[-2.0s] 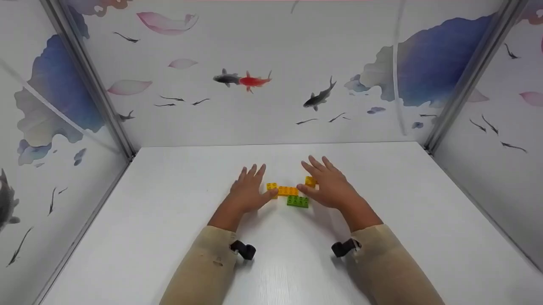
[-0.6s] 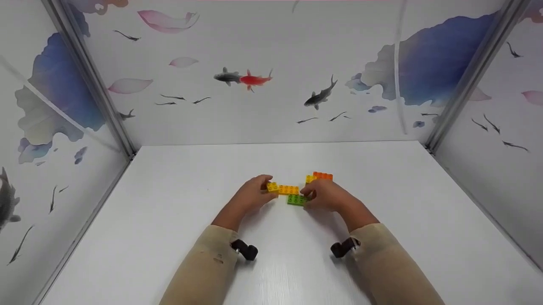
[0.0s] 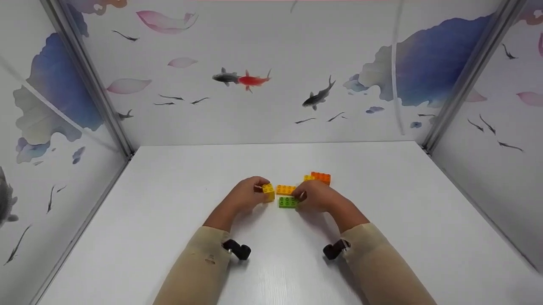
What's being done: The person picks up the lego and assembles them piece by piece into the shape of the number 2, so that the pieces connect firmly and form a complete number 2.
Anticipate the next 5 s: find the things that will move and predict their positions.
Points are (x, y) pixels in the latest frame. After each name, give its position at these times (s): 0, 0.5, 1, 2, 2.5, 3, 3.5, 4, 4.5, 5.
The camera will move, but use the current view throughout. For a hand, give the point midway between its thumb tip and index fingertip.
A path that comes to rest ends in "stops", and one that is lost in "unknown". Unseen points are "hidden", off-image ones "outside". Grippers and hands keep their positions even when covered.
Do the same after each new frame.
green flat lego plate: (288, 202) (280, 205) stops
right hand: (298, 204) (290, 205) (288, 204) (280, 198) (281, 199) (282, 200) (282, 197) (305, 175) (322, 172) (326, 179)

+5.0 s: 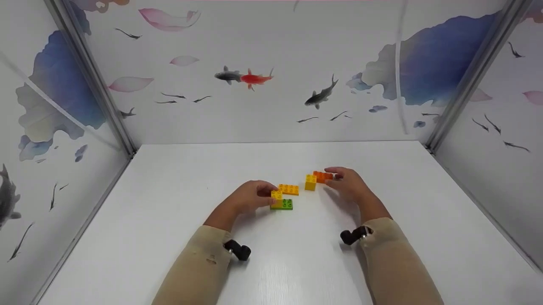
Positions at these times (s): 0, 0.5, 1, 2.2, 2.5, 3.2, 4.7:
orange long lego brick: (322, 177) (323, 177) (323, 172) (294, 175) (284, 182) (279, 191) (279, 192)
right hand: (328, 178) (332, 179) (332, 175) (303, 177) (294, 183) (290, 190) (289, 192)

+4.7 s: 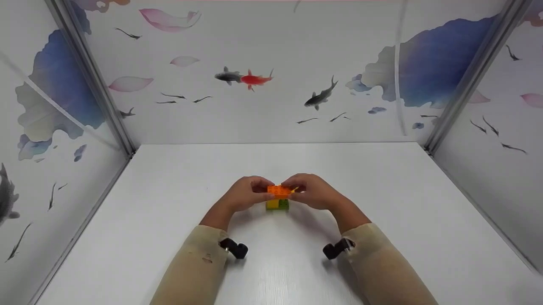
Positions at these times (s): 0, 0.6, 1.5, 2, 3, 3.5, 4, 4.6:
yellow square lego brick: (310, 184) (310, 184) (310, 184) (310, 184) (310, 182) (309, 179) (304, 174) (290, 179)
right hand: (289, 192) (289, 192) (303, 180) (315, 176) (316, 181) (314, 177) (309, 172) (296, 176)

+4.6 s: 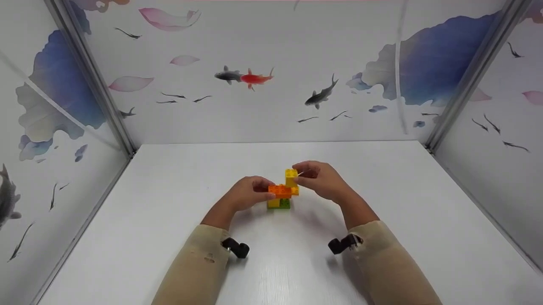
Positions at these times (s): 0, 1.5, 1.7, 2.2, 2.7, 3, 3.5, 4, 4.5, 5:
right hand: (296, 175) (291, 181) (291, 181) (290, 182) (291, 183) (294, 178) (300, 179) (299, 183) (298, 190) (300, 188)

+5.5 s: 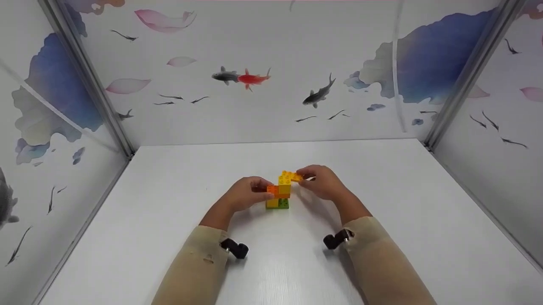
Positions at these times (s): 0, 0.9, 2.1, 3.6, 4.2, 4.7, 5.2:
yellow-orange flat lego plate: (293, 176) (285, 170) (277, 177) (278, 178) (279, 178) (279, 178) (279, 173)
right hand: (301, 179) (295, 172) (288, 180) (287, 180) (290, 178) (291, 187) (290, 186)

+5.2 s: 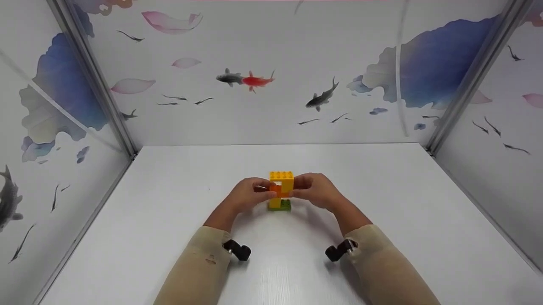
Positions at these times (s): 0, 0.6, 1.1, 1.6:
yellow square lego brick: (288, 186) (288, 180) (287, 173) (286, 174)

